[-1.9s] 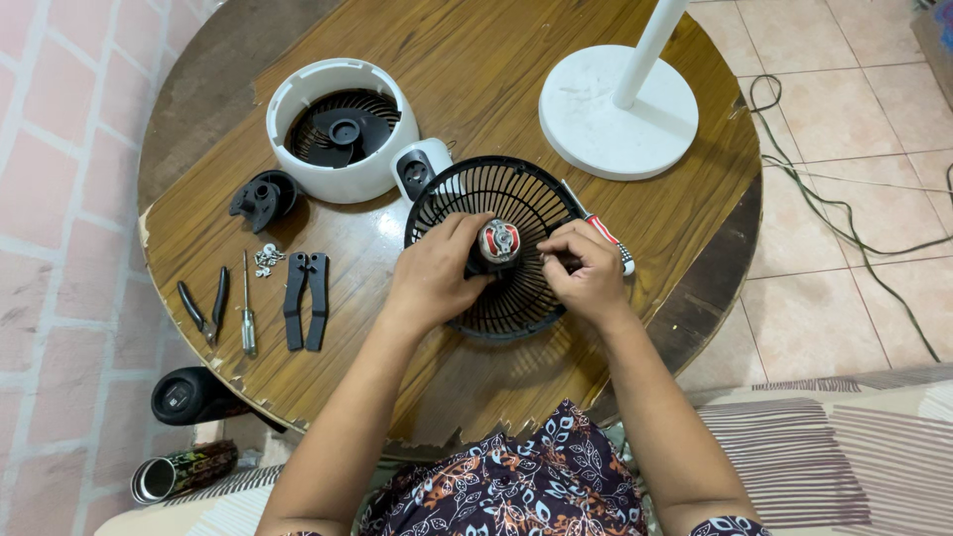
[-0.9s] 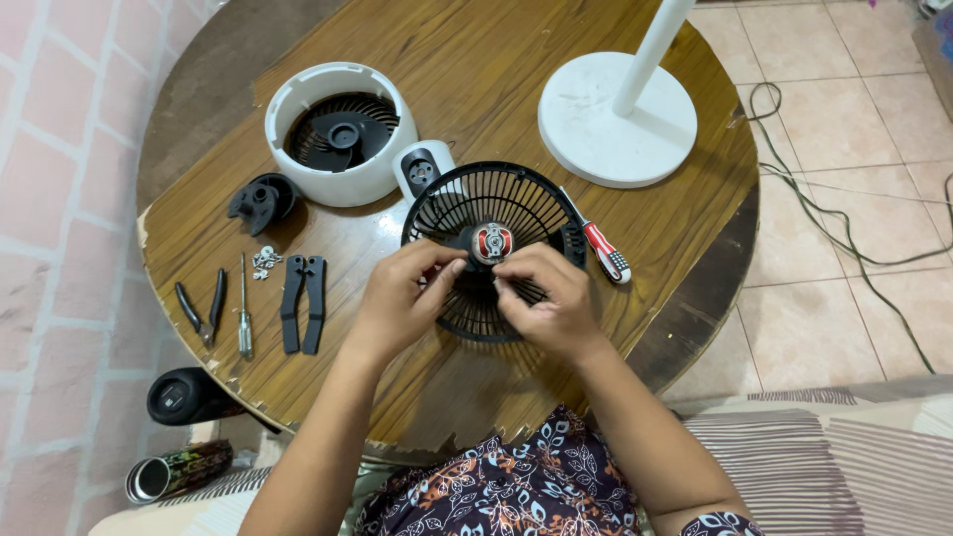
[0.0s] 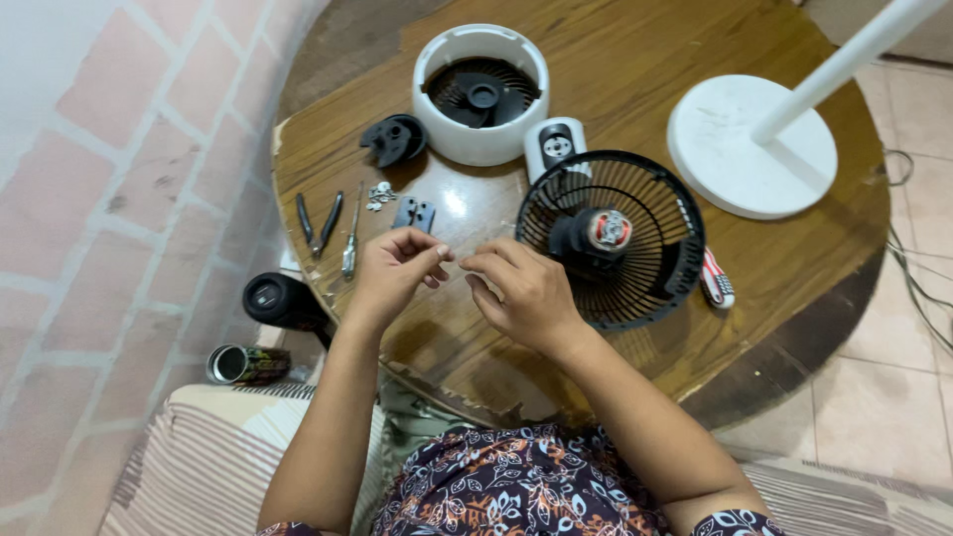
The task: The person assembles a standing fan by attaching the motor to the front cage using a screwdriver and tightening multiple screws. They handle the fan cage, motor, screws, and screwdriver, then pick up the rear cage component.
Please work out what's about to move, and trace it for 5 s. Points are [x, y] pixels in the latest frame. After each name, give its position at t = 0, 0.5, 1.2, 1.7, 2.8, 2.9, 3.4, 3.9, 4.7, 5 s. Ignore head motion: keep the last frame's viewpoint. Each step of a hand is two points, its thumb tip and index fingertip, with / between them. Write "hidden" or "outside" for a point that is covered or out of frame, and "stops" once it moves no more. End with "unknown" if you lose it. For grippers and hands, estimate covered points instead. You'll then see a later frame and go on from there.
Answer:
flat black bracket: [404, 216] [404, 216] [404, 216] [404, 216] [405, 244] [407, 243] [413, 242] [413, 242] [420, 216] [420, 217]
flat black bracket: [424, 219] [414, 244] [421, 241] [420, 243] [423, 240] [424, 241] [435, 230] [435, 230] [434, 229] [435, 220]
left hand: [441, 249]/[441, 251] [365, 242]/[363, 232] [377, 209]/[377, 208] [377, 206]/[377, 204] [390, 230]/[396, 225] [394, 229]/[395, 227] [393, 232]/[397, 229] [382, 211]/[379, 207] [429, 244]/[417, 217] [439, 260]/[439, 235]
right hand: [471, 279]/[466, 262] [403, 263]/[411, 224] [412, 255]/[423, 219] [413, 256]/[423, 222] [422, 258]/[407, 229] [421, 258]/[406, 233] [431, 259]/[416, 234] [432, 263]/[416, 236] [444, 244]/[444, 219] [462, 250]/[459, 227]

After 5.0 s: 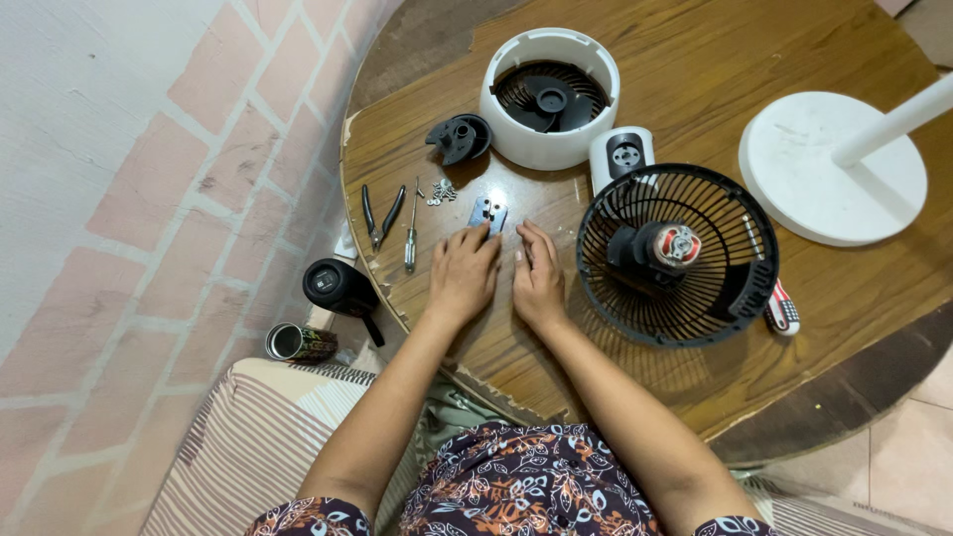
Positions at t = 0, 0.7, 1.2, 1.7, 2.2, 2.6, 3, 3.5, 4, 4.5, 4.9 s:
black fan cage with white mount: [676, 255] [676, 255] [715, 263] [746, 259] [838, 220] [868, 202] [926, 210] stops
black fan motor: [657, 250] [657, 250] [708, 265] [707, 260] [603, 222] [590, 238] [589, 242] [592, 242] [592, 241] [580, 244] [569, 252]
red and white screwdriver: [777, 298] [777, 298] [777, 298] [777, 298] [777, 298] [777, 298] [777, 298] [820, 300] [802, 299] [672, 298] [649, 304]
flat black bracket: [478, 214] [465, 245] stops
flat black bracket: [496, 220] [536, 249] stops
left hand: [496, 260]/[499, 235] [566, 253]/[575, 225] [724, 304]/[736, 222] [721, 292]/[721, 225] [592, 216]/[582, 203] [573, 230]/[574, 223] [574, 234]/[573, 224] [576, 234]/[575, 223] [574, 231]/[577, 223] [558, 228]/[584, 225] [546, 230]/[579, 226]
right hand: [520, 253]/[520, 229] [614, 299]/[606, 263] [766, 293]/[851, 256] [768, 315]/[842, 274] [799, 281]/[874, 248] [795, 256]/[867, 235] [797, 308]/[844, 284] [819, 315]/[861, 299] [807, 316]/[841, 298] [708, 321]/[718, 305] [682, 323]/[691, 309]

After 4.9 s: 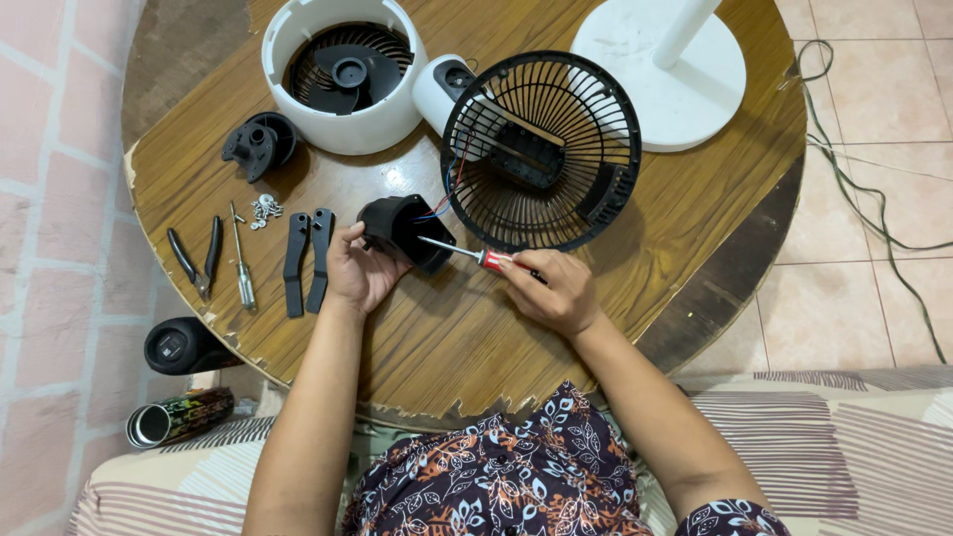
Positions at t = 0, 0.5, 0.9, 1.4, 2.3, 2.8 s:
red and white screwdriver: [490, 261] [469, 263] [451, 257] [439, 248] stops
left hand: [356, 222]/[396, 206] [346, 224]/[383, 209] [338, 210]/[383, 207] [333, 207]/[394, 202] [340, 205]/[402, 205] [343, 207]/[401, 206]
right hand: [508, 275]/[504, 262] [490, 286]/[495, 279] [468, 277]/[480, 266] [457, 257]/[465, 247] [458, 252]/[466, 245] [458, 242]/[477, 233]

